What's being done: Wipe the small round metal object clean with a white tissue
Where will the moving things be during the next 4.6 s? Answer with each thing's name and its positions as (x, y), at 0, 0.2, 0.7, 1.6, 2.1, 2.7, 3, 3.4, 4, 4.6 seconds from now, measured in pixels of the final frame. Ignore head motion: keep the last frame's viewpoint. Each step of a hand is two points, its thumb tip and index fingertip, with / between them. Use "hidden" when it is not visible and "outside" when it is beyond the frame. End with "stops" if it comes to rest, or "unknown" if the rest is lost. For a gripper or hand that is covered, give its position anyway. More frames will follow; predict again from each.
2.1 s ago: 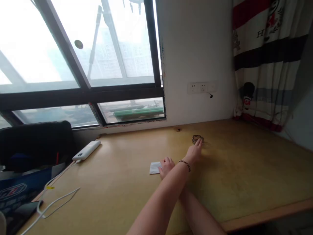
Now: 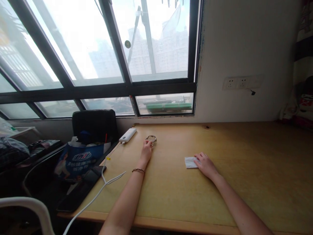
white tissue: (192, 163) (192, 163) (192, 163) (165, 163) (148, 162) (145, 161) stops
left hand: (151, 146)/(154, 143) (152, 146)/(154, 143) (153, 145)/(153, 139) (169, 171)/(172, 164) (150, 167)/(154, 162) (185, 159)/(187, 156) (195, 156)/(200, 159) (194, 157)/(199, 160) stops
right hand: (196, 160)/(194, 157) (196, 160)/(195, 157) (196, 160)/(195, 157) (205, 157)/(201, 157) (202, 159)/(199, 161) (195, 154)/(192, 163) (191, 155)/(192, 165) (190, 155)/(192, 165) (189, 157)/(190, 168) (189, 156)/(189, 167)

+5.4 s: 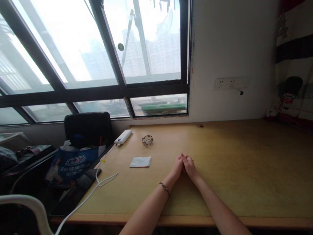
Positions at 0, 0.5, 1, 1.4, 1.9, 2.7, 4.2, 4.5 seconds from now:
white tissue: (140, 162) (140, 162) (140, 162) (140, 162) (182, 158) (183, 157) (181, 154) (179, 155)
right hand: (181, 155)/(183, 165) (181, 155)/(183, 166) (183, 155)/(184, 166) (184, 154)/(184, 167) (193, 150)/(188, 160) (191, 151)/(191, 153) (184, 155)/(185, 153) (184, 155)/(183, 153)

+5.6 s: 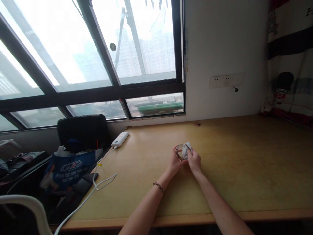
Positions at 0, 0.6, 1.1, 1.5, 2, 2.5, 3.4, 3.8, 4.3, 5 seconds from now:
small round shiny ashtray: (182, 152) (177, 151) (179, 154) (176, 151) (180, 153) (176, 152) (179, 156) (179, 155) (178, 159) (177, 155)
white tissue: (187, 150) (181, 158) (184, 156) (183, 152) (182, 155) (185, 155) (185, 156) (185, 159) stops
left hand: (188, 161)/(179, 146) (182, 158)/(174, 147) (186, 162)/(176, 149) (183, 159)/(172, 147) (182, 160)/(177, 149) (180, 156)/(176, 146) (177, 152)/(180, 152) (183, 157)/(181, 152) (177, 153)/(179, 157) (179, 154)/(181, 156)
right hand: (188, 149)/(187, 147) (182, 154)/(180, 154) (186, 150)/(185, 152) (186, 150)/(183, 149) (181, 156)/(180, 154) (184, 152)/(182, 155) (185, 153)/(185, 157) (184, 156)/(183, 160) (184, 153)/(184, 158) (184, 154)/(183, 161)

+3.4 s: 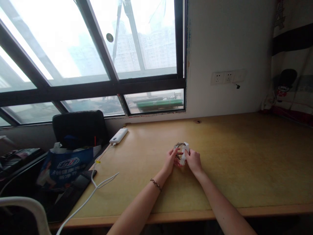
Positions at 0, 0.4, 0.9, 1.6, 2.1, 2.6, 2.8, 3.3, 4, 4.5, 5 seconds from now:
small round shiny ashtray: (180, 153) (180, 152) (179, 156) (178, 152) (179, 153) (180, 160) (181, 161) (185, 152) (186, 150) (185, 154) (188, 150)
white tissue: (185, 153) (185, 156) (184, 155) (183, 157) (182, 158) (185, 158) (185, 160) (189, 154) (189, 157) (186, 148) hidden
left hand: (178, 149)/(181, 149) (183, 155)/(181, 149) (178, 150)/(180, 154) (180, 152)/(181, 153) (177, 151)/(181, 152) (179, 153)/(183, 161) (179, 153)/(182, 164) (186, 158)/(185, 148) (187, 158)/(182, 153) (187, 159)/(183, 153) (188, 158)/(183, 151)
right hand: (186, 150)/(186, 154) (184, 153)/(184, 157) (185, 150)/(184, 155) (185, 152)/(184, 158) (182, 152)/(183, 157) (183, 153)/(182, 153) (182, 154)/(178, 151) (189, 149)/(188, 150) (189, 148)/(188, 152) (191, 150)/(188, 146) unknown

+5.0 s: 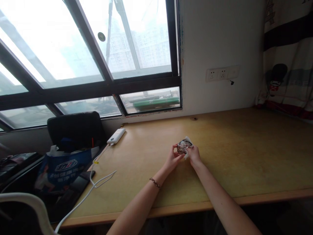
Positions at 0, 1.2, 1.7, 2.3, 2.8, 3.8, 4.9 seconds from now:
small round shiny ashtray: (184, 146) (176, 146) (177, 146) (182, 147) (183, 144) (180, 146) (180, 146)
left hand: (184, 154)/(179, 147) (175, 147)/(177, 151) (175, 150)/(175, 148) (172, 151)/(175, 143) (178, 149)/(184, 154) (173, 146)/(177, 144) (181, 153)/(181, 150)

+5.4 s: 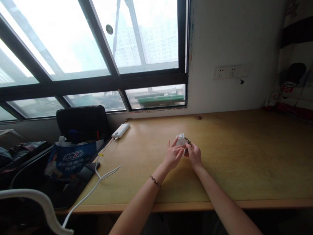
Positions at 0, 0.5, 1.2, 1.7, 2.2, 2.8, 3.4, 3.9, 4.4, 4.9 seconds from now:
small round shiny ashtray: (185, 144) (185, 141) (177, 147) (178, 148) (179, 142) (184, 153) (187, 143) (189, 145) (186, 147) (187, 148)
white tissue: (180, 140) (174, 140) (176, 141) (176, 148) (175, 140) (183, 146) (189, 146) (180, 142) (180, 145) (178, 140)
left hand: (184, 149)/(188, 149) (176, 144)/(179, 143) (171, 140)/(177, 141) (170, 141)/(181, 144) (177, 144)/(178, 140) (178, 147)/(186, 144) (190, 158)/(195, 148) (179, 147)/(183, 141) (178, 145)/(180, 141) (181, 149)/(184, 142)
right hand: (188, 144)/(185, 145) (186, 144)/(187, 140) (182, 151)/(177, 144) (181, 149)/(182, 140) (187, 143)/(184, 144) (188, 144)/(188, 145) (196, 142)/(192, 141) (193, 144)/(194, 142) (192, 143)/(193, 143) (191, 144)/(192, 144)

